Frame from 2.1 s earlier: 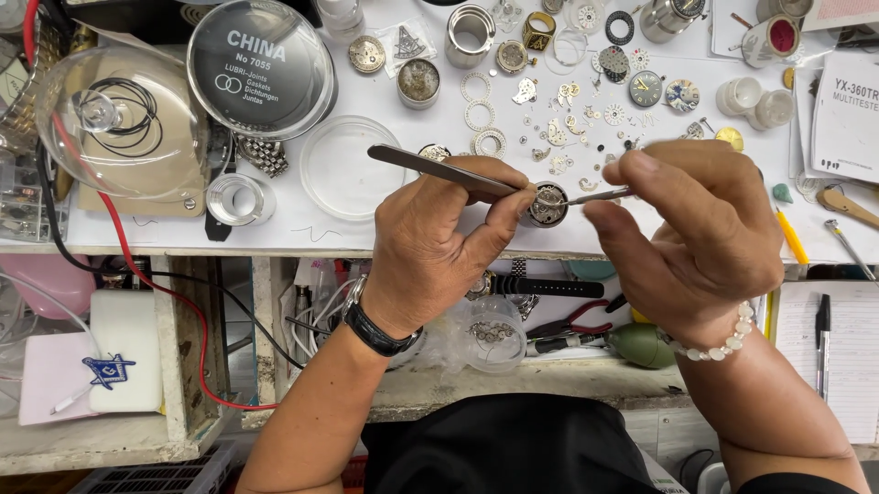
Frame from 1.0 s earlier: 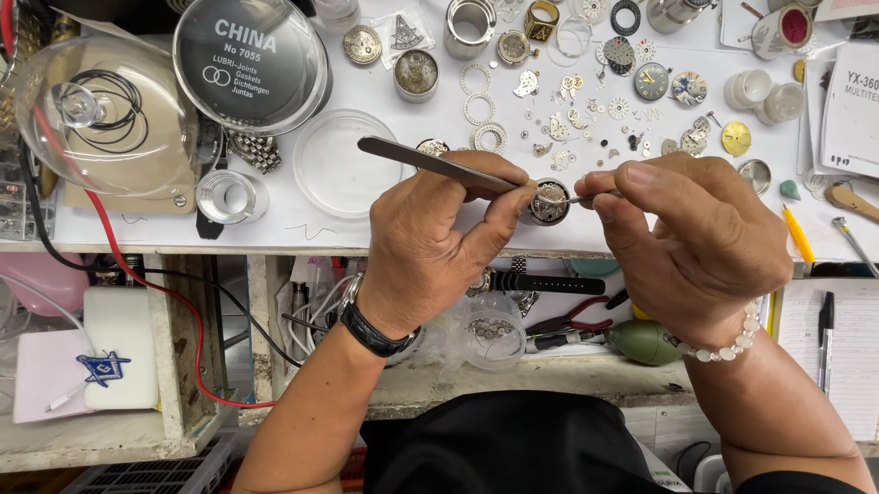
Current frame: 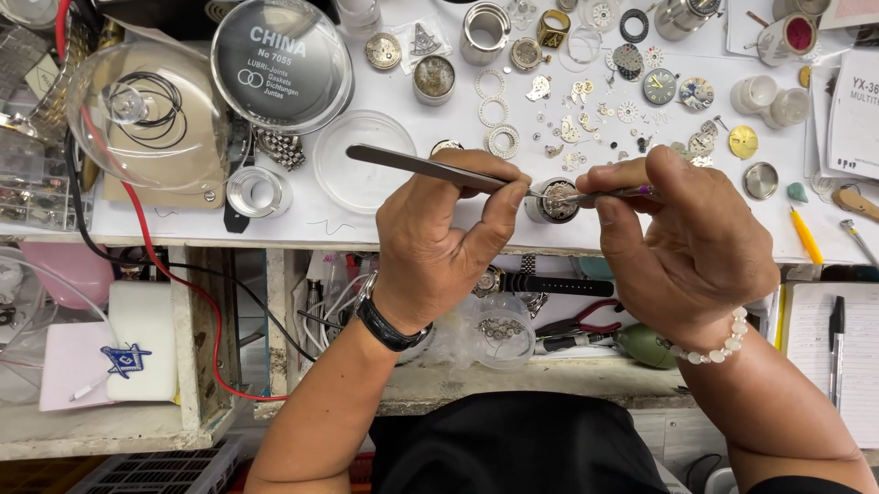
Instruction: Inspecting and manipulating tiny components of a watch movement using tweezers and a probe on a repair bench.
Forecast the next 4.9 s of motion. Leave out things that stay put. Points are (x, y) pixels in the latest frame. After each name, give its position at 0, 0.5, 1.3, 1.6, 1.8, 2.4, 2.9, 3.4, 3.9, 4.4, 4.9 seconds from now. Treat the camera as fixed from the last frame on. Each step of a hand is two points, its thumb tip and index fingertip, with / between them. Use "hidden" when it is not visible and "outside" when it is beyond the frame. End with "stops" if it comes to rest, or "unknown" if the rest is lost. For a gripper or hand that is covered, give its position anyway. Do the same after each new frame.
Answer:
small screwdriver with purple band: (613, 195) (594, 195) (593, 195) (593, 193) (591, 193) (590, 195) (585, 197) (583, 198) (583, 189) (580, 193) (576, 196)
right hand: (606, 193)/(665, 154) (598, 192)/(643, 155) (596, 191)/(636, 155) (588, 188)/(635, 156) (586, 188)/(632, 157) (592, 188)/(626, 164) (583, 190)/(620, 173) (585, 187)/(616, 173) (596, 185)/(618, 159) (591, 186)/(613, 164) (576, 191)/(607, 174)

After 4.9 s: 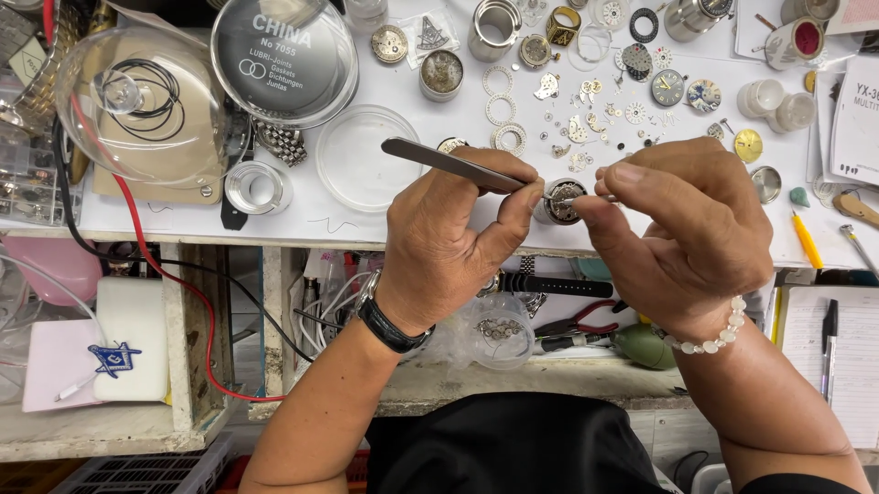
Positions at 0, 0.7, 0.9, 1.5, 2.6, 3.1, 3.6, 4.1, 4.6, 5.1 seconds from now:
metal tweezers: (461, 169) (462, 168) (460, 167) (458, 166) (466, 176) (486, 188) (785, 373) (681, 304) (669, 297) (668, 295)
small screwdriver with purple band: (595, 198) (596, 197) (594, 200) (593, 200) (719, 216) (726, 241) (772, 211) stops
watch movement in round holder: (564, 200) (564, 200) (564, 200) (564, 200) (564, 200) (564, 200) (564, 200) (564, 200) (576, 201) (584, 199)
left hand: (535, 184)/(523, 174) (538, 185)/(524, 172) (537, 183)/(523, 173) (538, 183)/(525, 173) (551, 187)/(543, 169) (565, 196)/(553, 177) (673, 340)/(684, 306) (601, 228)/(581, 145) (599, 218)/(577, 143) (597, 220)/(578, 142)
right hand: (591, 193)/(626, 176) (598, 192)/(628, 173) (600, 187)/(622, 176) (594, 189)/(621, 178) (717, 209)/(843, 171) (761, 225)/(771, 223) (739, 342)/(771, 263) (647, 285)/(675, 267) (638, 274)/(645, 263) (635, 269)/(643, 261)

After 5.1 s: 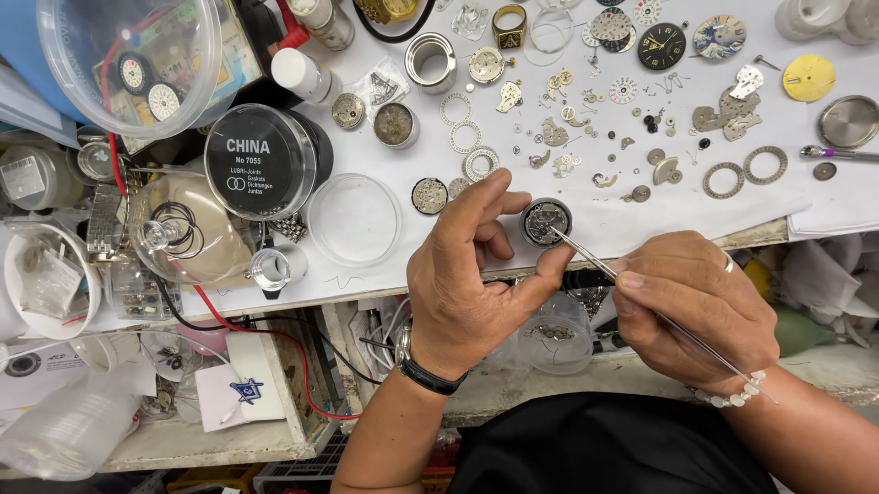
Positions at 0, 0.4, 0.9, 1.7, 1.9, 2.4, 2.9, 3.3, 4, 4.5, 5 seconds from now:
metal tweezers: (663, 316) (664, 316) (698, 321) (730, 285) (730, 284) (765, 240) (758, 223) (761, 225) (702, 275) stops
watch movement in round holder: (547, 222) (546, 222) (547, 222) (547, 222) (544, 220) (546, 217) (547, 217) (547, 218) (528, 228) stops
left hand: (565, 242)/(496, 183) (563, 240)/(499, 185) (582, 250)/(496, 181) (569, 248)/(500, 179) (561, 240)/(501, 181) (566, 243)/(500, 180) (563, 242)/(503, 182) stops
right hand: (623, 287)/(627, 279) (624, 288)/(625, 278) (650, 293)/(668, 273) (681, 243)/(696, 239) (685, 246)/(701, 244) (726, 206)/(744, 204) (722, 187)/(732, 188) (729, 184)/(732, 188) (663, 250)/(681, 241) (654, 247)/(672, 241) (656, 249)/(674, 242)

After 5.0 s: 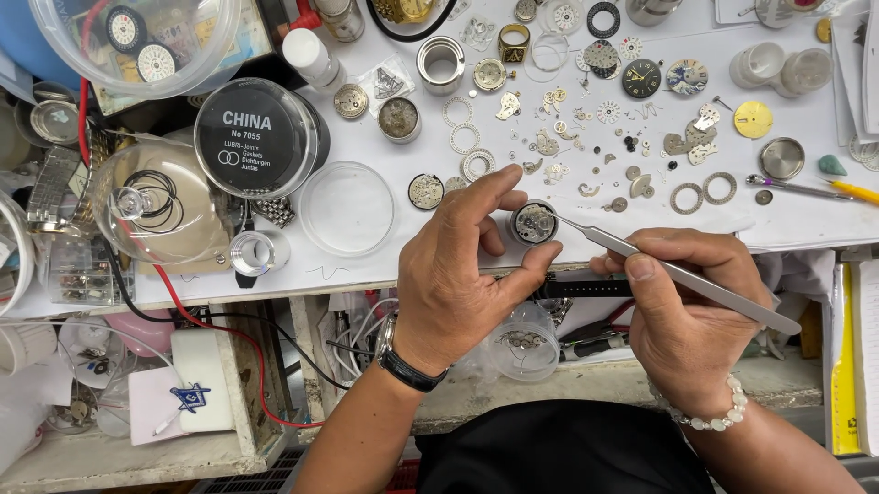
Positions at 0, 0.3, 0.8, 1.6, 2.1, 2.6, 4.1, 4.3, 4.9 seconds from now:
metal tweezers: (680, 274) (835, 291) outside (835, 241) (794, 246) stops
small screwdriver with purple band: (799, 189) (799, 189) (799, 189) (823, 176) (591, 202) (577, 205) (564, 211) (558, 213) (553, 207)
left hand: (552, 238)/(510, 179) (554, 245)/(508, 172) (554, 245)/(505, 175) (544, 236)/(532, 207) (537, 234)/(527, 209) (535, 233)/(522, 213) (535, 236)/(524, 211) (534, 234)/(528, 208) (537, 237)/(520, 206)
right hand: (637, 251)/(651, 246) outside/(838, 269) (868, 222)/(872, 220) (798, 184)/(783, 166) (583, 208)/(626, 157) (578, 202)/(598, 165) (560, 200)/(578, 188) (550, 211)/(574, 188) (556, 198)/(573, 183)

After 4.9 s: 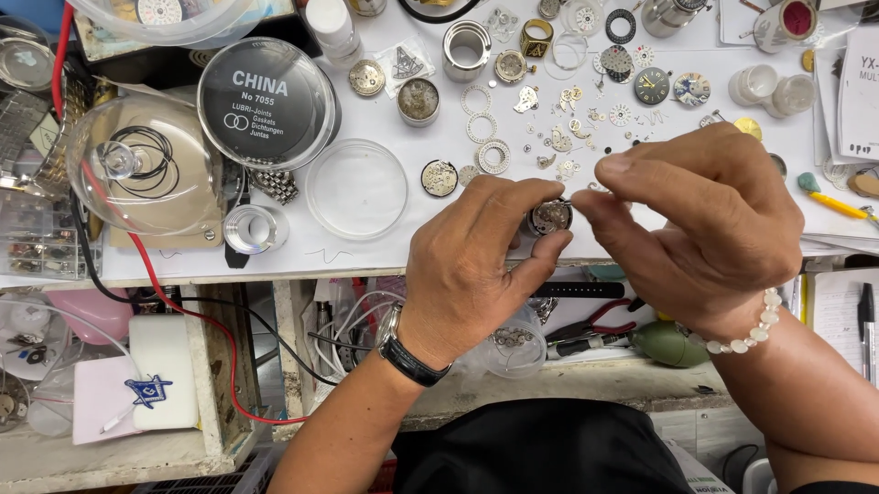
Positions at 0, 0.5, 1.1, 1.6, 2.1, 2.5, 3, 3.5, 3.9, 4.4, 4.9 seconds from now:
metal tweezers: (821, 239) (821, 239) (821, 239) (821, 239) (821, 239) (821, 239) (821, 239) (821, 239) (821, 239) (786, 238) (773, 238)
small screwdriver with purple band: (591, 192) (584, 195) (601, 195) (599, 194) (595, 195) (599, 191) (591, 196) (586, 199) (587, 199) (845, 156) (794, 204)
left hand: (561, 225)/(553, 191) (562, 223)/(553, 192) (561, 224)/(557, 195) (560, 226)/(555, 197) (561, 225)/(554, 196) (562, 223)/(554, 197) (557, 224)/(554, 200) (560, 223)/(553, 200) (561, 222)/(555, 201) (572, 243)/(541, 176) (574, 238)/(550, 159)
right hand: (590, 185)/(616, 169) (592, 174)/(615, 154) (603, 183)/(630, 156) (602, 180)/(627, 154) (591, 191)/(623, 165) (608, 184)/(625, 152) (598, 185)/(618, 166) (597, 191)/(614, 180) (596, 187)/(614, 178) (827, 168)/outside (794, 238)/(795, 216)

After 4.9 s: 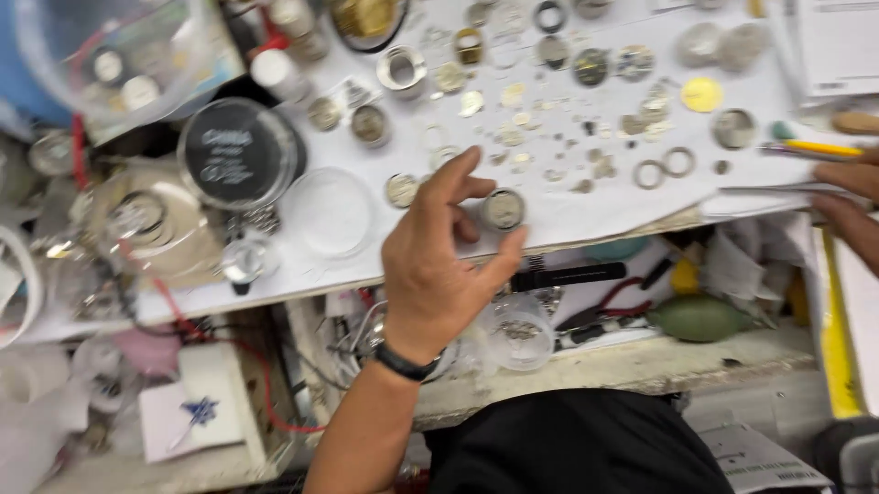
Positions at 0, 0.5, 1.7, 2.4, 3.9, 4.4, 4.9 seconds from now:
metal tweezers: (790, 191) (766, 213) (637, 239) (637, 240) (639, 240) (639, 244) (689, 236)
left hand: (522, 228)/(471, 160) (526, 228)/(456, 150) (511, 225)/(463, 151) stops
right hand: (812, 187)/(809, 163) (759, 241)/(758, 206) (581, 234)/(583, 221) (581, 232)/(582, 222) (580, 234)/(581, 221) (578, 235)/(580, 221) (638, 228)/(646, 204)

